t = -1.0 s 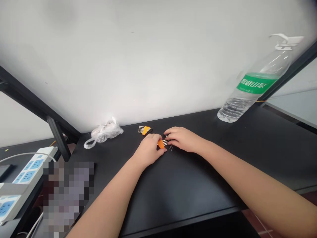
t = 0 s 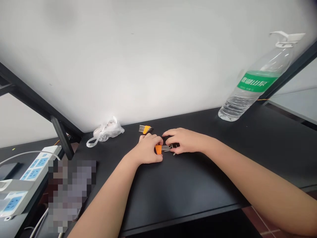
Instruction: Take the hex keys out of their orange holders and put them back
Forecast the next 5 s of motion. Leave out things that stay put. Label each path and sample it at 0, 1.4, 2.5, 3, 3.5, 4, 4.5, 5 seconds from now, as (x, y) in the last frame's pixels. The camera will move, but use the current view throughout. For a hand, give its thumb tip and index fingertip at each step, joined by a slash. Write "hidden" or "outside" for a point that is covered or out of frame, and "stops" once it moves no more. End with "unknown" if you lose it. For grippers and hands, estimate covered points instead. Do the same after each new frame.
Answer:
orange hex key holder: (158, 149) hidden hidden (153, 152) (159, 143) (161, 141) (164, 143) (160, 136)
large silver hex key: hidden hidden hidden (174, 126) (166, 135) (167, 132) (165, 138) hidden
left hand: (160, 157)/(162, 149) (170, 154)/(170, 150) (159, 140)/(161, 139) (156, 161)/(157, 144) (160, 144)/(158, 141) (163, 139)/(158, 137) (166, 143)/(161, 139) (162, 138)/(156, 138)
right hand: (173, 150)/(169, 149) (181, 149)/(178, 149) (174, 139)/(176, 144) (173, 129)/(176, 133) (171, 129)/(170, 131) (172, 128)/(169, 129) (166, 140)/(158, 137) (170, 138)/(167, 135)

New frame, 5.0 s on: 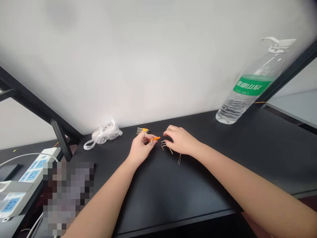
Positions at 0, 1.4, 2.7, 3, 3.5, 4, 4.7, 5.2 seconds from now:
orange hex key holder: (156, 139) (160, 144) (158, 140) (160, 142) (159, 140) (157, 139) (159, 141) (159, 144)
silver hex key: hidden hidden (165, 136) (158, 138) hidden hidden hidden hidden
medium silver hex key: hidden (168, 145) (168, 145) (168, 145) (167, 145) (166, 146) (160, 137) (161, 137)
left hand: (157, 141)/(152, 140) (161, 144)/(157, 142) (158, 140)/(153, 140) (160, 142)/(155, 141) (159, 140)/(154, 139) (155, 139)/(157, 136) stops
right hand: (166, 141)/(163, 138) (165, 132)/(161, 132) (167, 138)/(163, 131) (162, 135)/(159, 132) (161, 142)/(152, 142) (172, 145)/(169, 147) (163, 135)/(159, 134) (163, 134)/(161, 136)

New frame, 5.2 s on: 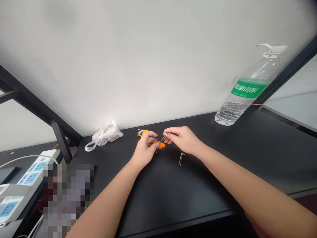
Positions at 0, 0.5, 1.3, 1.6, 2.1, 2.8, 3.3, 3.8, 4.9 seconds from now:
slim silver hex key: (187, 137) (187, 137) (187, 137) (187, 138) (186, 140) (185, 142) (175, 135) (167, 141) hidden
left hand: (160, 143)/(157, 137) (161, 145)/(157, 138) (161, 142)/(156, 136) (160, 140)/(158, 139) (164, 147)/(162, 143) (164, 149)/(160, 136) (165, 148)/(160, 144) (166, 149)/(163, 144) (166, 147)/(168, 145)
right hand: (166, 135)/(163, 137) (164, 134)/(162, 137) (162, 144)/(158, 145) (160, 140)/(159, 140) (163, 141)/(158, 141) (188, 142)/(191, 141) (175, 138)/(174, 137) (170, 138)/(168, 140) (160, 141)/(159, 144)

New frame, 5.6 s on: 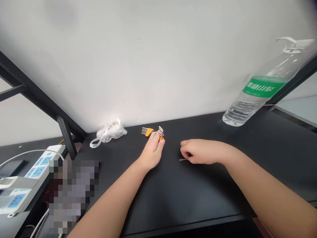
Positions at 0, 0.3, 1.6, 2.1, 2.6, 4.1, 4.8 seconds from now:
small silver hex key: (182, 154) (180, 151) (172, 144) (173, 144) (173, 143) hidden hidden
tiny silver hex key: (183, 159) (183, 159) (183, 159) (183, 159) (183, 159) (183, 159) (172, 147)
left hand: (164, 140)/(167, 136) (166, 142)/(168, 139) (168, 146)/(168, 135) (170, 148)/(170, 137) (169, 147)/(169, 135) (166, 144)/(162, 134) (166, 145)/(164, 136)
right hand: (194, 160)/(191, 161) (191, 155)/(187, 155) (176, 144)/(172, 143) (174, 144)/(172, 144) (175, 143)/(173, 143) (182, 154)/(182, 152) (181, 152)/(173, 149)

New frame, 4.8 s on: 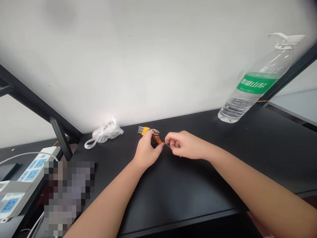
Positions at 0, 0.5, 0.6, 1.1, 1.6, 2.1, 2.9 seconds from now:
tiny silver hex key: (168, 145) (168, 146) (168, 146) (169, 147) (164, 142) (162, 139) hidden
right hand: (176, 151)/(169, 148) (176, 150)/(168, 146) (176, 150)/(168, 147) (177, 150)/(169, 147) (163, 138)/(167, 140) (166, 134)/(164, 136) (163, 147)/(165, 143)

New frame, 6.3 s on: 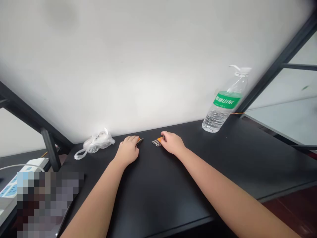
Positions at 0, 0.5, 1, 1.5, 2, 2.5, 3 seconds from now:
yellow-orange hex key holder: (138, 140) (145, 149) (148, 152) (141, 151) (149, 153) (142, 149) (145, 150)
left hand: (135, 147)/(140, 138) (150, 157)/(147, 149) (154, 161)/(152, 152) (146, 159)/(144, 152) (153, 162)/(152, 153) (147, 156)/(144, 149) (150, 158)/(147, 149)
right hand: (162, 138)/(162, 135) (163, 138)/(158, 134) (152, 151)/(155, 153) (160, 147)/(163, 147) (155, 154)/(154, 151) (162, 146)/(160, 147) (161, 148)/(157, 148)

